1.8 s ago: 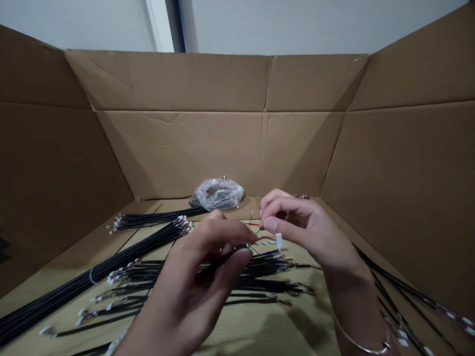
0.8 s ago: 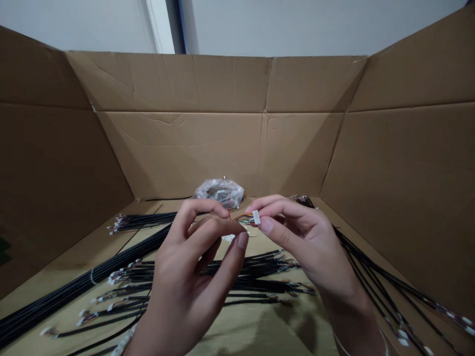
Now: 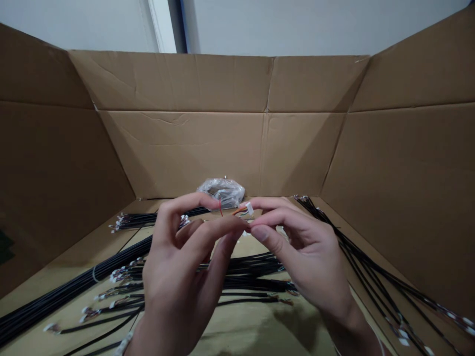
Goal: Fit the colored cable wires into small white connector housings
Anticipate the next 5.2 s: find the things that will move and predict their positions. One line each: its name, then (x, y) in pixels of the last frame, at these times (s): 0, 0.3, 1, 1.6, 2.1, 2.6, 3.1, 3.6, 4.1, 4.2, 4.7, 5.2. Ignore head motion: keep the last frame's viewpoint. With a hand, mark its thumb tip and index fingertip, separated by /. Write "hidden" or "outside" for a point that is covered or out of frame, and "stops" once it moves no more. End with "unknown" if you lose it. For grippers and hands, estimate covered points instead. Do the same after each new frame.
black cable with colored wires and white connector: (236, 213) (240, 216) (238, 225) (238, 225) (240, 227) (241, 229) (237, 227) (214, 238) (218, 217) (223, 219) (215, 238) (214, 250)
left hand: (224, 229)/(244, 226) (229, 231)/(244, 229) (234, 237)/(244, 235) (226, 238)/(242, 234) (226, 234)/(240, 231) (222, 238)/(240, 237) (222, 234)/(240, 233) (226, 233)/(228, 218) (221, 217)/(207, 198) (230, 221)/(215, 201) (234, 229)/(231, 206) (227, 229)/(245, 225)
right hand: (247, 226)/(246, 238) (253, 214)/(249, 216) (251, 224)/(253, 237) (252, 226)/(254, 240) (249, 229)/(252, 241) (248, 232)/(255, 249) (246, 229)/(252, 248) (243, 230)/(245, 236) (227, 242)/(229, 242) (236, 234)/(236, 229) (248, 223)/(258, 240) (248, 223)/(258, 241)

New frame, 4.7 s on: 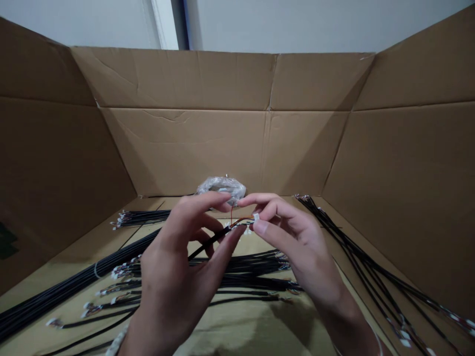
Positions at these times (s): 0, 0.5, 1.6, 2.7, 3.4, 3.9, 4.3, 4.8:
black cable with colored wires and white connector: (217, 235) (216, 247) (200, 251) (207, 245) (244, 223) stops
left hand: (236, 227)/(233, 203) (229, 227)/(247, 222) (231, 217)/(237, 218) (229, 219)/(232, 210) (234, 241)/(248, 231) (230, 233)/(241, 228) stops
right hand: (251, 220)/(260, 238) (251, 221)/(261, 239) (253, 216)/(257, 239) (249, 217)/(260, 235) (249, 216)/(259, 232) (247, 217)/(255, 228) (251, 217)/(266, 238) (251, 217)/(256, 231)

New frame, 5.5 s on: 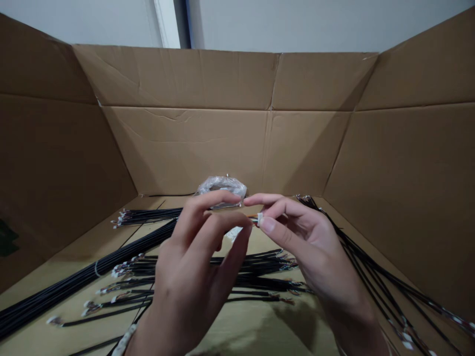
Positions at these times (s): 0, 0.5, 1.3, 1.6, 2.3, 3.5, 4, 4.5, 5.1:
black cable with colored wires and white connector: (250, 220) (220, 237) (219, 239) (246, 221) (243, 222) (242, 213) (250, 223) (252, 227) (253, 229)
left hand: (237, 226)/(249, 223) (239, 226)/(245, 235) (231, 224)/(238, 214) (232, 230)/(245, 225) (238, 226)/(246, 233) (229, 233)/(250, 226) (237, 238)/(252, 242) (241, 242)/(257, 244) (238, 243)/(254, 242)
right hand: (255, 215)/(260, 232) (258, 214)/(260, 228) (257, 212)/(257, 225) (257, 217)/(258, 229) (258, 212)/(258, 228) (255, 218)/(259, 242) (257, 215)/(257, 217) (259, 222)/(261, 234) (259, 224)/(262, 237)

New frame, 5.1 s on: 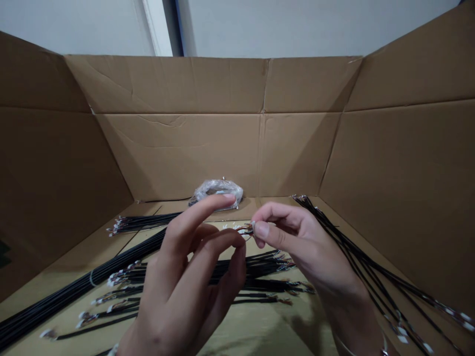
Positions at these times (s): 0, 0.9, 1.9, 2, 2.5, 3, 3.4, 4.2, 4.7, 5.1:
black cable with colored wires and white connector: (242, 229) (242, 229) (240, 226) (240, 227) (235, 232) (232, 229) (218, 229) (244, 278) (253, 343) outside
left hand: (228, 244)/(242, 242) (227, 240)/(241, 239) (224, 232)/(241, 224) (225, 232)/(241, 231) (231, 233)/(236, 244) (228, 237)/(232, 236) (232, 236)/(226, 243) (259, 303)/(250, 291) outside outside
right hand: (247, 224)/(251, 237) (246, 227)/(254, 239) (245, 221)/(251, 237) (244, 221)/(251, 237) (235, 229)/(242, 244) (239, 223)/(242, 233) (247, 189)/(252, 196) (285, 230)/(264, 228) (310, 282)/(303, 283) unknown

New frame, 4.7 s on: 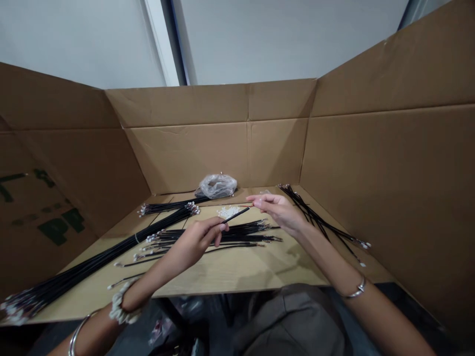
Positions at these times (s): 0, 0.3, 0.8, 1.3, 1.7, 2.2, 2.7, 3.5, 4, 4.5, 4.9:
black cable with colored wires and white connector: (228, 220) (221, 230) (226, 213) (227, 213) (232, 217) (243, 220) stops
left hand: (230, 231)/(226, 235) (224, 241)/(218, 248) (225, 223)/(220, 229) (225, 220)/(224, 219) (234, 222)/(234, 218) (244, 227)/(244, 222) (243, 229)/(244, 225) (241, 230)/(241, 226) (239, 226)/(240, 223) (240, 224)/(240, 224) (241, 223)/(242, 223)
right hand: (250, 199)/(249, 202) (249, 214)/(247, 215) (251, 200)/(254, 207) (243, 207)/(239, 208) (245, 212)/(243, 211) (246, 215)/(243, 214) (245, 217)/(242, 216) (243, 219)/(240, 219) (241, 221)/(239, 225) (239, 221)/(239, 228) (240, 220)/(242, 227)

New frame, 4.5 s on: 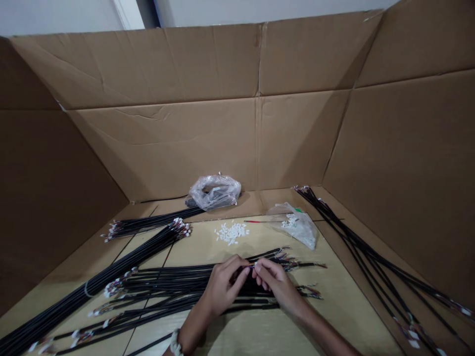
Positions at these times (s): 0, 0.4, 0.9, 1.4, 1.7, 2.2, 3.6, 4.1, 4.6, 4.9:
left hand: (251, 274)/(251, 270) (252, 270)/(252, 265) (252, 269)/(252, 264) (252, 271)/(252, 263) (251, 269)/(251, 261) (251, 270)/(251, 262) (250, 266)/(250, 258) (249, 264)/(250, 256) (251, 268)/(253, 265) (251, 267)/(252, 263)
right hand: (250, 267)/(249, 276) (251, 269)/(255, 279) (252, 264)/(253, 269) (254, 260)/(254, 266) (253, 261)/(253, 266) (252, 262)/(253, 268) (249, 265)/(248, 269) (249, 266)/(249, 269) (248, 268)/(250, 276) (250, 264)/(254, 273)

